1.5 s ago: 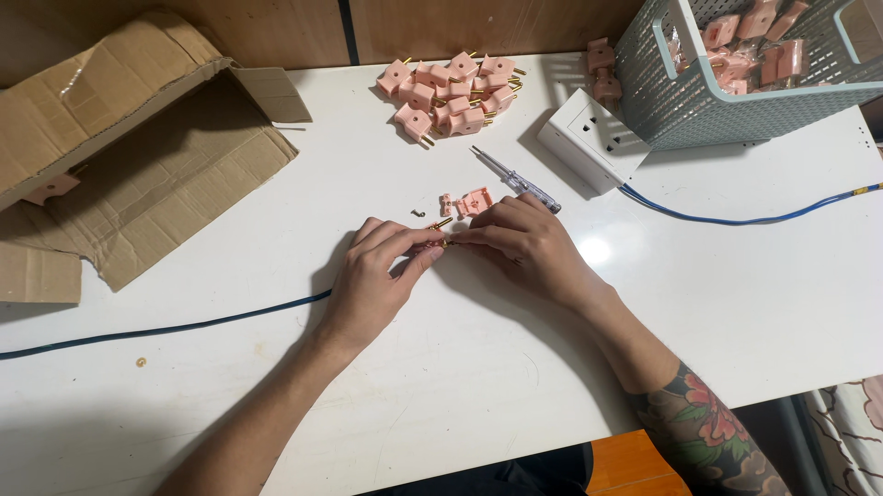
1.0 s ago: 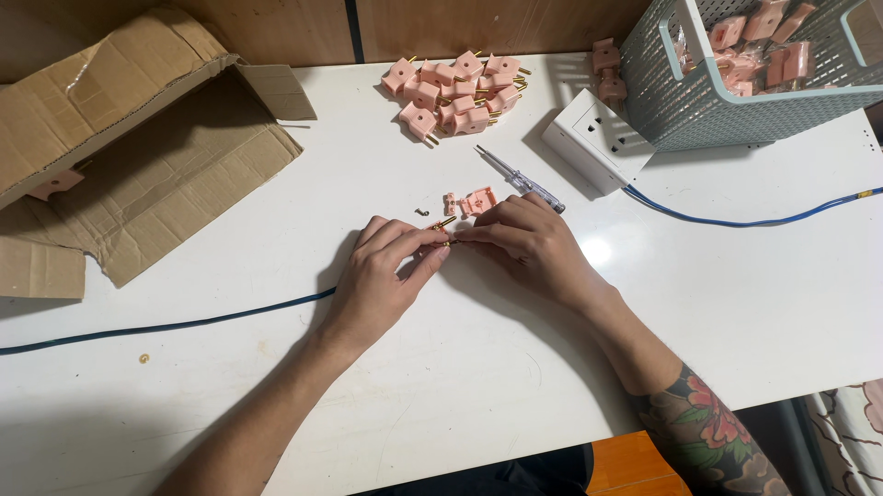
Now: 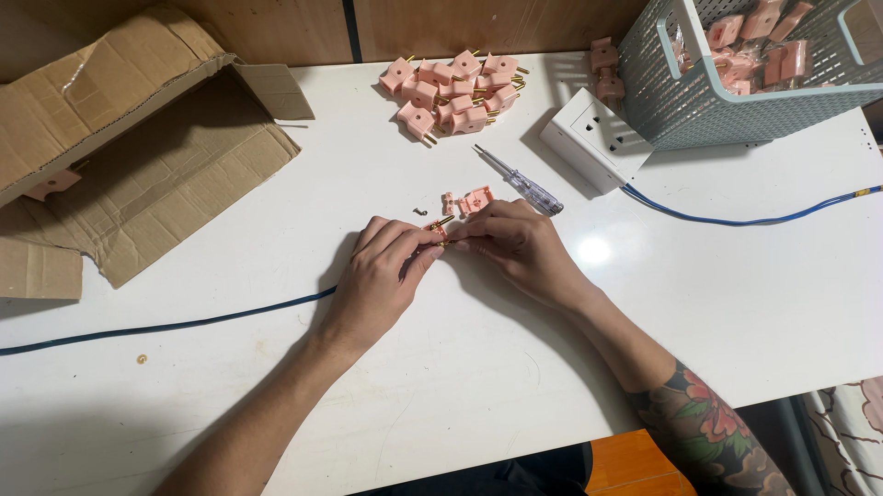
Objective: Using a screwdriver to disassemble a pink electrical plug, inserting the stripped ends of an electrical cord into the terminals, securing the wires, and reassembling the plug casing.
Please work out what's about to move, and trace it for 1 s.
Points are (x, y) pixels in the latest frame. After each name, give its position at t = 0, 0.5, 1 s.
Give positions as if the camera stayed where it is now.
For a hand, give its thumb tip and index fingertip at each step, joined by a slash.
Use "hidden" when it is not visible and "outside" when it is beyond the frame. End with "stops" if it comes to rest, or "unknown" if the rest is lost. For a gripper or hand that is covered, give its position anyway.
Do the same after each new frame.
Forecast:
left hand: (439, 247)/(441, 241) (439, 249)/(440, 243) (439, 250)/(435, 219)

